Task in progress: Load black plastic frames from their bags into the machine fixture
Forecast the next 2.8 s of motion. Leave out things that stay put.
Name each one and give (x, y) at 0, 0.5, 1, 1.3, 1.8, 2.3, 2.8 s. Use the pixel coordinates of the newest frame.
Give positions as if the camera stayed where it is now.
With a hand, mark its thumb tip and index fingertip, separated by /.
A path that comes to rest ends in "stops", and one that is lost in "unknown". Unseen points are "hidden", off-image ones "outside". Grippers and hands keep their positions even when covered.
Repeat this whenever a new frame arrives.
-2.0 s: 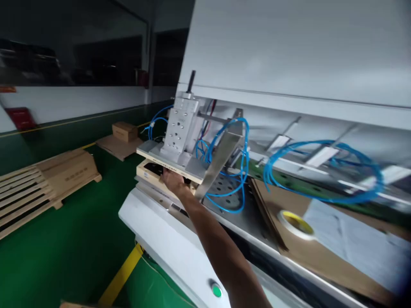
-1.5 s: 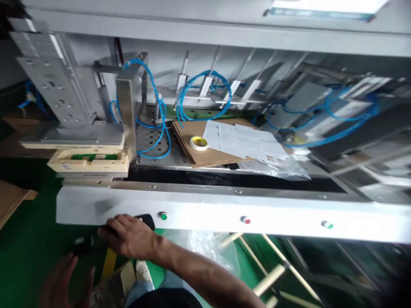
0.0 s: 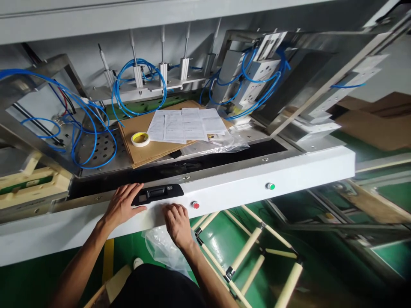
black plastic frame: (157, 192) (151, 194) (151, 194) (151, 192) (153, 193) (155, 199) (149, 195)
clear plastic bag: hidden hidden (154, 205) (154, 205) (154, 203) (155, 202) (154, 186)
left hand: (142, 202)/(142, 184) (123, 214)/(125, 213) (120, 202)/(123, 202) (120, 200)/(119, 197) (142, 207)/(140, 191) (141, 209)/(141, 193) (137, 200)/(139, 195)
right hand: (166, 212)/(160, 209) (163, 207)/(162, 200) (175, 192)/(168, 190) (179, 185)/(174, 178) (148, 187)/(147, 187) (154, 207)/(145, 200) (155, 194)/(149, 189)

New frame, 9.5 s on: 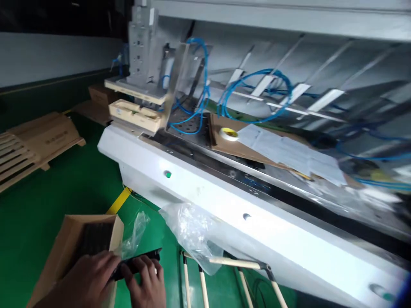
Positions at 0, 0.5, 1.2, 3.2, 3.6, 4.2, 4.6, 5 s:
black plastic frame: (128, 265) (229, 231) (210, 201) (224, 197) (161, 144) (141, 109) (141, 110) (145, 116)
clear plastic bag: (132, 242) (174, 210) (220, 175) (210, 182) stops
right hand: (127, 270)/(122, 263) (229, 240)/(224, 225) (223, 214)/(219, 196) (241, 205)/(227, 200) (168, 152)/(169, 139) (145, 108)/(148, 110) (143, 111)/(145, 107) (151, 124)/(156, 117)

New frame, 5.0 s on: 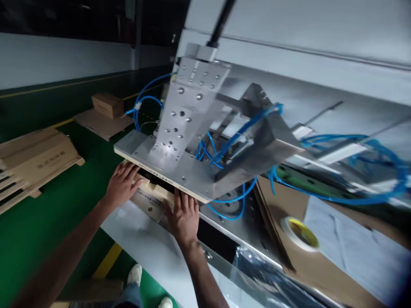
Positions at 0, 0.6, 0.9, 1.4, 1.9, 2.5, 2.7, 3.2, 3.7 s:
black plastic frame: (158, 181) (149, 184) (149, 184) (149, 184) (149, 184) hidden hidden hidden hidden
clear plastic bag: (263, 278) (263, 278) (263, 278) (263, 278) (263, 278) outside outside outside outside
left hand: (141, 175)/(140, 165) outside outside outside outside (234, 280)/(228, 269) (232, 271)/(231, 264) outside/(233, 281) outside/(223, 266)
right hand: (166, 198)/(174, 185) outside outside outside outside outside outside outside outside

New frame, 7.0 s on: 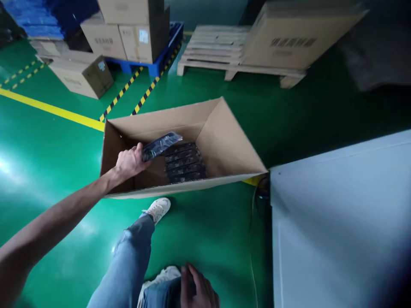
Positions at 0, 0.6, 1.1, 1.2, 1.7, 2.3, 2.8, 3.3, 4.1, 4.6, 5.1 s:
black plastic frame: (156, 148) outside outside outside outside outside outside outside outside outside outside
clear plastic bag: (161, 146) outside outside outside outside outside outside outside hidden hidden hidden
left hand: (149, 161)/(141, 151) outside unknown
right hand: (181, 267)/(183, 260) outside unknown

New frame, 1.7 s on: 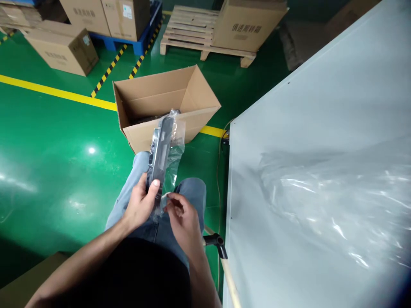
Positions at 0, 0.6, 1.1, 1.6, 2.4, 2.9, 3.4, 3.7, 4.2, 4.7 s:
black plastic frame: (161, 158) (152, 162) (158, 164) (156, 172) (178, 210) (159, 204) (168, 208) (170, 207) (162, 206) (163, 204)
clear plastic bag: (167, 163) (161, 164) (167, 163) (166, 176) (189, 212) (181, 227) (184, 229) (184, 228) (181, 206) (164, 185)
left hand: (158, 177)/(159, 181) (152, 174)/(156, 178) (156, 186)/(155, 189) (153, 178)/(148, 196) (177, 220)/(180, 204) (165, 203)/(168, 211) (167, 206)/(175, 207) (177, 216)/(177, 209) (171, 215)/(169, 209) (151, 204)/(163, 201)
right hand: (167, 200)/(165, 196) (178, 200)/(178, 189) (169, 196)/(172, 194) (185, 203)/(182, 193) (227, 193)/(207, 188) (275, 197)/(246, 188) (217, 184)/(226, 178) (229, 185)/(232, 181) (215, 185)/(224, 168) (213, 180)/(206, 191)

